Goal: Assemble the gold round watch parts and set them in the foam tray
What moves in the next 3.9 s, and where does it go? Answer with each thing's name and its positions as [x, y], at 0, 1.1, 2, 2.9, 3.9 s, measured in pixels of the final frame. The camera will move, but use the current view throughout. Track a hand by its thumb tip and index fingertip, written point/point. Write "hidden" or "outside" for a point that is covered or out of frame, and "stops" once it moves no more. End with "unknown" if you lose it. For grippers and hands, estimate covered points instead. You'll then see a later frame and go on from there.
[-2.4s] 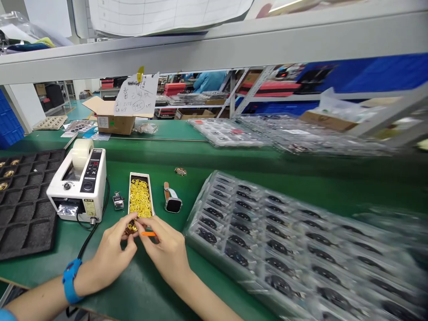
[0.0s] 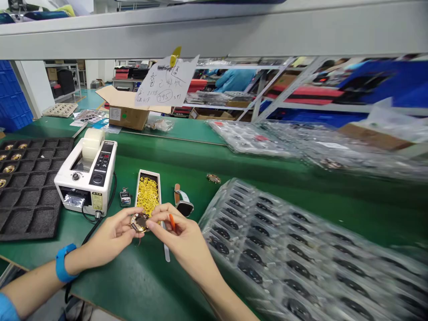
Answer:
orange stick tool: [172, 221] [158, 228] [164, 245] [161, 247] [160, 255]
gold round watch case: [140, 223] [138, 223] [136, 228] [132, 229] [130, 233]
left hand: [141, 233]/[145, 210] [144, 220]/[141, 216] [146, 226]/[141, 222] [138, 229]/[145, 221] [141, 238]/[132, 233]
right hand: [145, 219]/[146, 227] [143, 222]/[146, 221] [144, 224]/[140, 221] [143, 228]/[139, 226] [140, 232]/[146, 251]

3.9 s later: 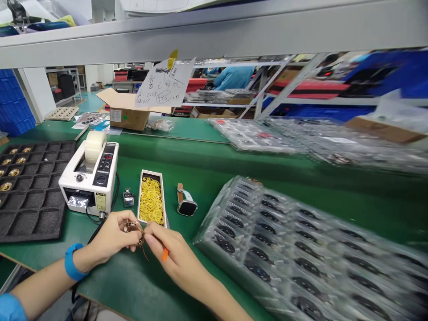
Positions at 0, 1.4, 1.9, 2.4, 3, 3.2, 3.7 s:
orange stick tool: [165, 254] [165, 241] [188, 240] [180, 233] [178, 235] [178, 235] [182, 234]
gold round watch case: [134, 233] [139, 231] [154, 219] [162, 228] [159, 227] [158, 228] [155, 224]
piece of clear tape: hidden hidden [80, 201] [153, 226] [152, 229] [152, 229] [151, 226]
left hand: [146, 238]/[137, 232] [136, 231]/[149, 218] [81, 198]/[84, 204] [147, 225]/[142, 237] [149, 226]/[148, 239] [148, 227]/[147, 240] [144, 223]/[135, 235]
right hand: [145, 232]/[151, 250] [147, 219]/[148, 235] [160, 222]/[160, 230] [167, 220]/[160, 229] [164, 222]/[163, 236] stops

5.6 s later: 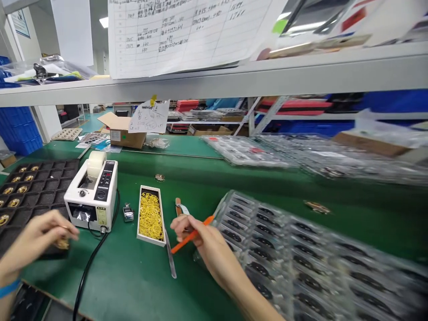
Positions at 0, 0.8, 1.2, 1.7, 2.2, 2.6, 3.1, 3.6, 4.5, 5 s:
orange stick tool: [192, 235] [178, 257] [187, 259] [162, 267] [190, 271] [165, 250] [181, 244] [179, 230] [268, 259] [268, 245]
gold round watch case: [62, 243] [138, 224] [139, 227] [140, 229] [138, 234] [144, 237] [139, 229] [132, 225] [136, 230] [137, 233]
left hand: [70, 227]/[65, 235] [138, 223]/[141, 212] [144, 228]/[143, 213] [144, 229]/[146, 219] [148, 235]/[145, 231] [148, 245]/[152, 226] [142, 239]/[145, 221] [142, 231]/[136, 216] [140, 236]/[141, 221] [142, 232]/[143, 226]
right hand: [187, 213]/[179, 236] [167, 254]/[153, 251] [172, 250]/[162, 243] [160, 264]/[141, 251] [172, 251]/[159, 249] [154, 238]/[149, 238] [156, 235]/[160, 244] [164, 228]/[158, 223] [239, 250]/[238, 261] [236, 239]/[239, 254]

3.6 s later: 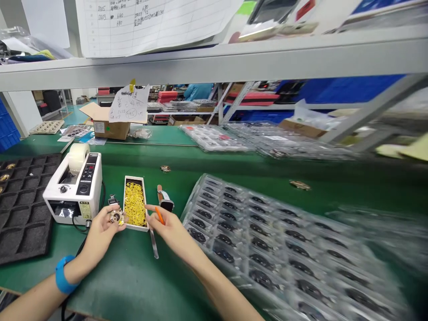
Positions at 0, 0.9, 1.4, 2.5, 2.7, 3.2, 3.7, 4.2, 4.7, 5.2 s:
orange stick tool: [160, 216] [231, 230] [231, 219] [149, 225] [148, 225] [142, 225] [139, 230] [153, 236] [150, 238] [149, 239]
gold round watch case: [116, 217] [120, 222] [122, 225] [126, 225] [126, 225] [124, 223] [125, 225] [122, 228] [122, 230] [120, 232]
left hand: [125, 221]/[120, 208] [123, 227]/[124, 212] [125, 223]/[126, 217] [130, 231]/[133, 214] [128, 231]/[132, 215] [130, 221]/[129, 218] [126, 225]/[130, 229] [129, 223]/[119, 229] [129, 229]/[131, 221] [125, 231]/[130, 222]
right hand: [146, 215]/[141, 211] [209, 226]/[209, 235] [207, 217]/[210, 229] [130, 221]/[131, 230] [130, 221]/[131, 230] [130, 223]/[133, 231] [131, 222]/[128, 225] [129, 224]/[126, 220] [129, 229]/[124, 226] [128, 233]/[124, 227]

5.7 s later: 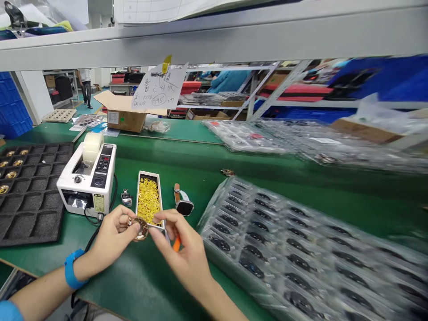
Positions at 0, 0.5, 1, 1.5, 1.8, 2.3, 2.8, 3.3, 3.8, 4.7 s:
orange stick tool: [177, 243] [166, 250] [172, 246] [172, 234] [162, 248] [172, 244] [183, 242] [177, 238] stops
gold round watch case: [138, 228] [141, 232] [145, 226] [139, 224] [138, 234] [149, 222] [159, 226] [180, 238] [169, 232] [164, 237]
piece of clear tape: hidden hidden hidden hidden hidden [77, 203] [75, 203] [154, 233] stops
left hand: [146, 225]/[138, 222] [154, 234]/[140, 230] [149, 223]/[144, 233] [138, 220]/[138, 229] [131, 236]/[146, 223] [80, 204]/[81, 210] [76, 196]/[74, 208] [145, 224]/[135, 239] [152, 229]/[150, 243] [149, 228]/[151, 224]
right hand: [153, 223]/[151, 221] [150, 231]/[156, 252] [153, 226]/[155, 250] [149, 221]/[154, 241] [144, 222]/[147, 241] [154, 227]/[152, 234] [156, 226]/[156, 236] [168, 228]/[168, 237] [167, 229]/[169, 240] [166, 231]/[166, 240]

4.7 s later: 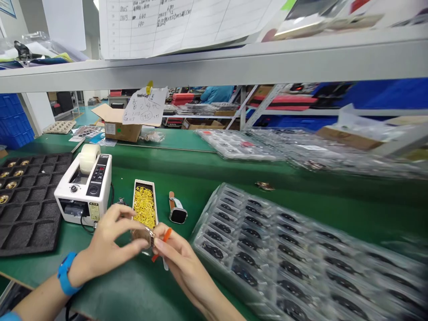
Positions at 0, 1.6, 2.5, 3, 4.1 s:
orange stick tool: [163, 243] [172, 215] [167, 237] [157, 265] [174, 226]
gold round watch case: [144, 238] [167, 180] stops
gold round watch case: [3, 198] hidden [130, 215] [126, 219] [131, 237]
right hand: [154, 237]/[156, 246] [161, 212]/[159, 218] [156, 233]/[149, 234] [152, 261]/[135, 253] [172, 223]/[163, 224]

